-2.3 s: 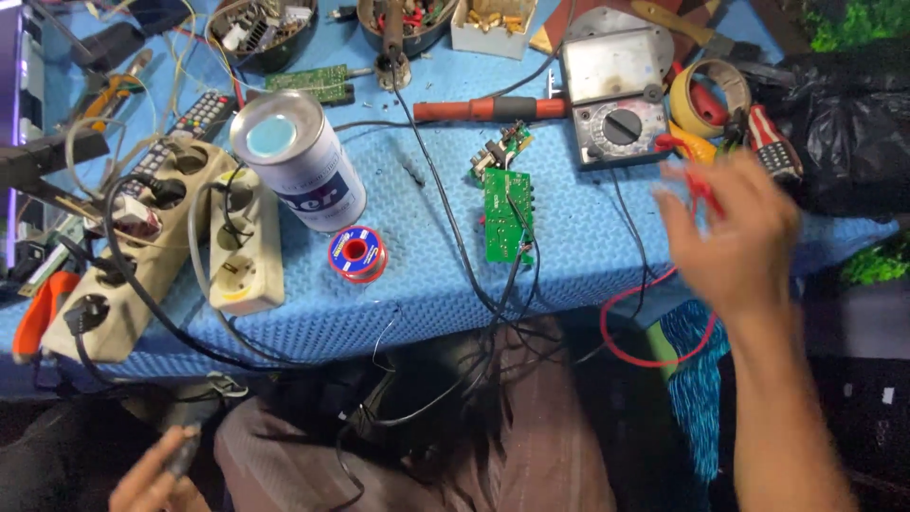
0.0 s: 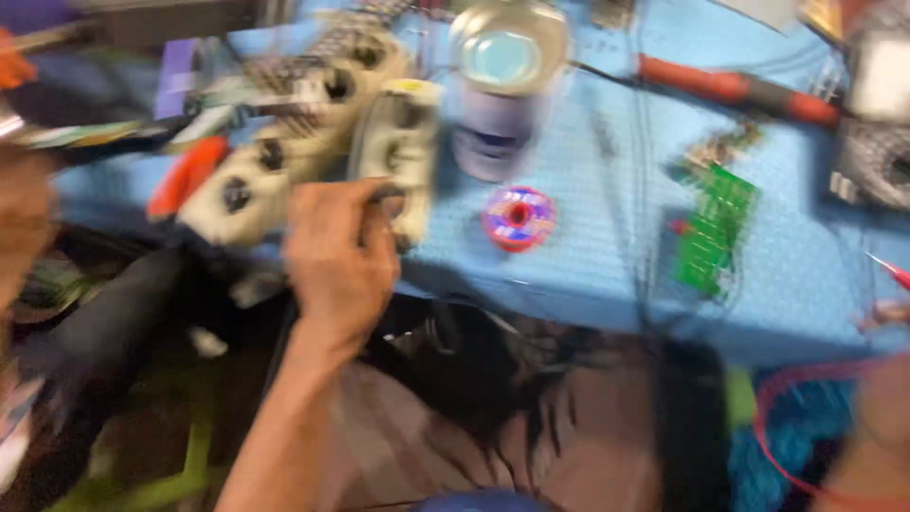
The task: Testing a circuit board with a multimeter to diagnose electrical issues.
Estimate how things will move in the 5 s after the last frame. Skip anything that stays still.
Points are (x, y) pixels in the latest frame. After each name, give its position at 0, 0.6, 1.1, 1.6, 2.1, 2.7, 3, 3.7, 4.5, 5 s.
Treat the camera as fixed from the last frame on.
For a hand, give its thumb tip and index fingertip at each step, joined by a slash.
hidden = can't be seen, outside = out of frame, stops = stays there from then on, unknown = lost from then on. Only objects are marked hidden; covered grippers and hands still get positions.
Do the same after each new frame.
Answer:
red multimeter probe: hidden (900, 283) (864, 278) (869, 287) (832, 285) (826, 283) stops
black power plug with cord: (380, 210) (422, 222) (419, 223) stops
left hand: (384, 206)/(390, 194) (431, 213)/(411, 202) (424, 214)/(410, 205) stops

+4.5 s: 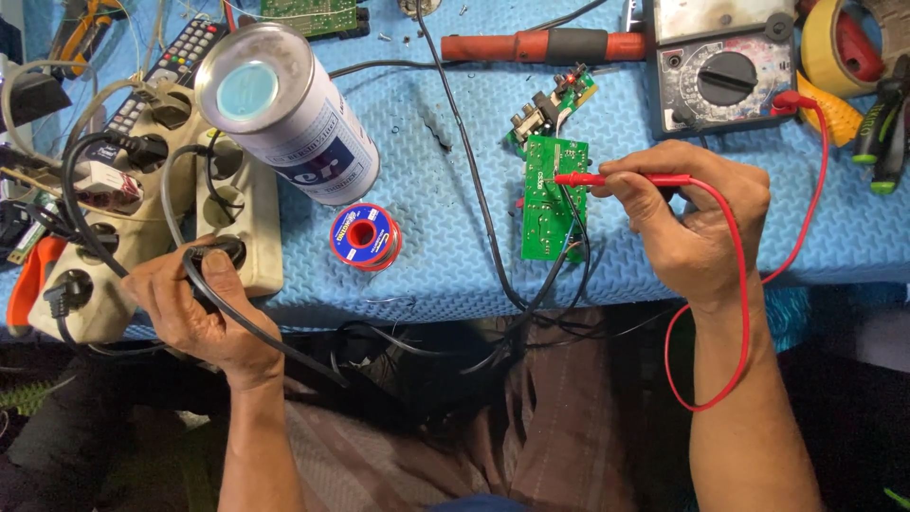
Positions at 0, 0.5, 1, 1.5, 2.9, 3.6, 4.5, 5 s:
red multimeter probe: (620, 179) (619, 179) (618, 181) (620, 181) (604, 172) (609, 178) (602, 178) (611, 166)
right hand: (612, 170)/(608, 172) (611, 169)/(605, 172) (610, 169)/(604, 173) (611, 169)/(607, 171) (597, 172)/(593, 166) (604, 172)/(600, 168) (592, 177)/(591, 170) (614, 163)/(603, 159)

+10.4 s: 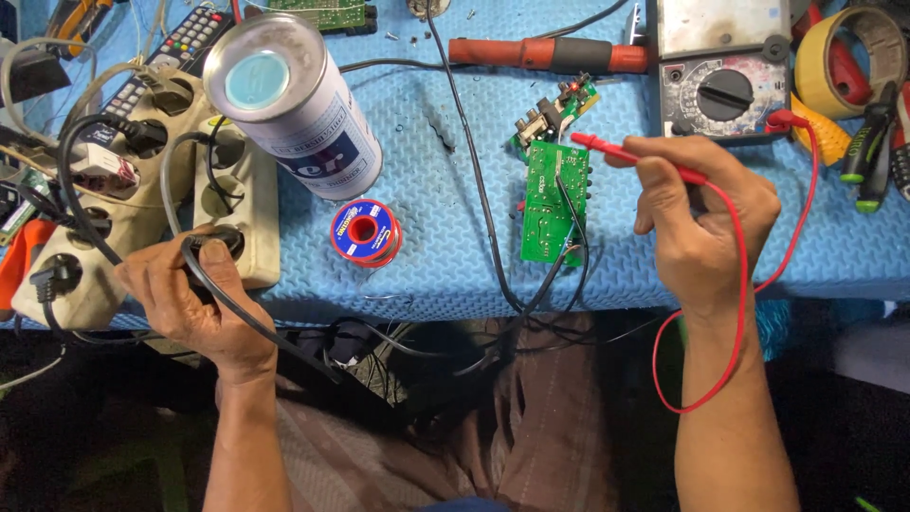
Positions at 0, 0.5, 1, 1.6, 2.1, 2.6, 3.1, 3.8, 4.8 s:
red multimeter probe: (636, 158) (680, 153) (678, 159) (673, 161) (671, 162) (627, 157) (607, 161) stops
right hand: (642, 155)/(627, 148) (713, 138)/(682, 146) (711, 141)/(680, 155) (705, 139)/(674, 154) (702, 139)/(669, 156) (632, 152)/(627, 149) (610, 163)/(606, 155) stops

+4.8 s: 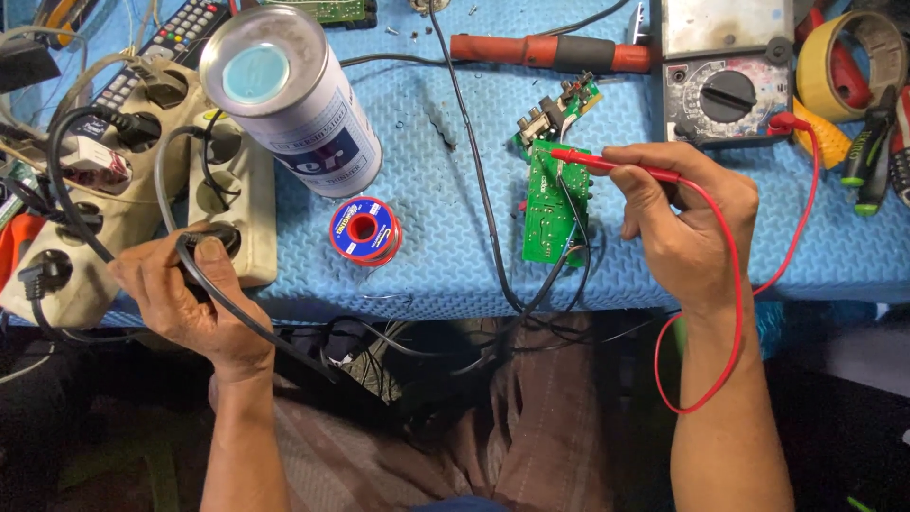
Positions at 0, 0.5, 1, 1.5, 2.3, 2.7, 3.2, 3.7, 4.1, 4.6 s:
red multimeter probe: (611, 165) (610, 172) (646, 161) (749, 131) (754, 132) (756, 135) (756, 135) (762, 135) (766, 135) (752, 134)
left hand: (206, 241)/(192, 235) (203, 240)/(195, 234) (206, 243)/(193, 237) (205, 242)/(193, 236) (210, 244)/(202, 241) (211, 246)/(198, 240) (216, 245)/(196, 240) (215, 243)/(210, 241) (217, 243)/(212, 240) (213, 243)/(196, 238)
right hand: (616, 166)/(610, 160) (614, 170)/(608, 168) (662, 157)/(646, 153) (793, 141)/(764, 131) (797, 140)/(762, 132) (802, 141)/(759, 132) (796, 139)/(758, 132) (801, 138)/(763, 131) (806, 136)/(762, 130) (795, 135)/(756, 129)

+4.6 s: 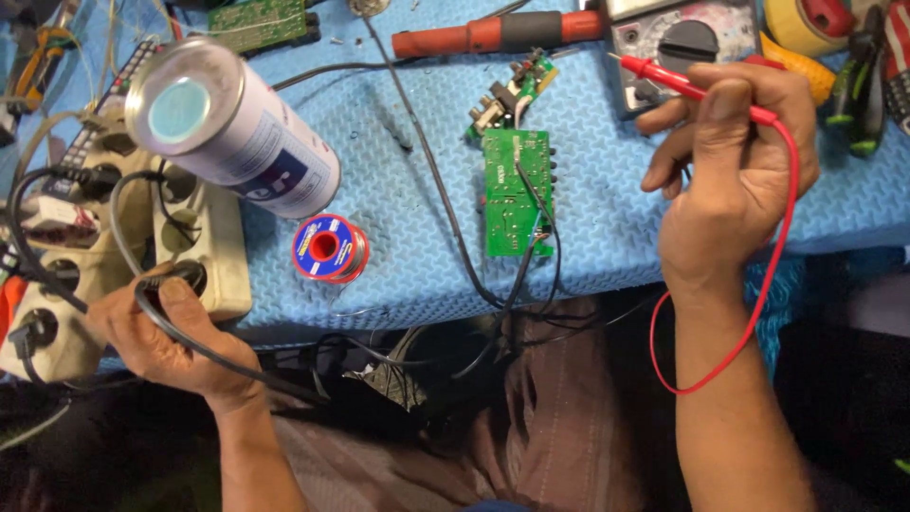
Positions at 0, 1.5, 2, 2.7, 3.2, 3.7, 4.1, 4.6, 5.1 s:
red multimeter probe: (694, 91) (689, 68) (678, 75) (667, 81) stops
black power plug with cord: (169, 287) (144, 299) stops
left hand: (169, 286)/(154, 283) (134, 310)/(147, 283) stops
right hand: (734, 85)/(702, 84) (729, 93)/(688, 114) (721, 95)/(680, 110) (707, 96)/(682, 66) stops

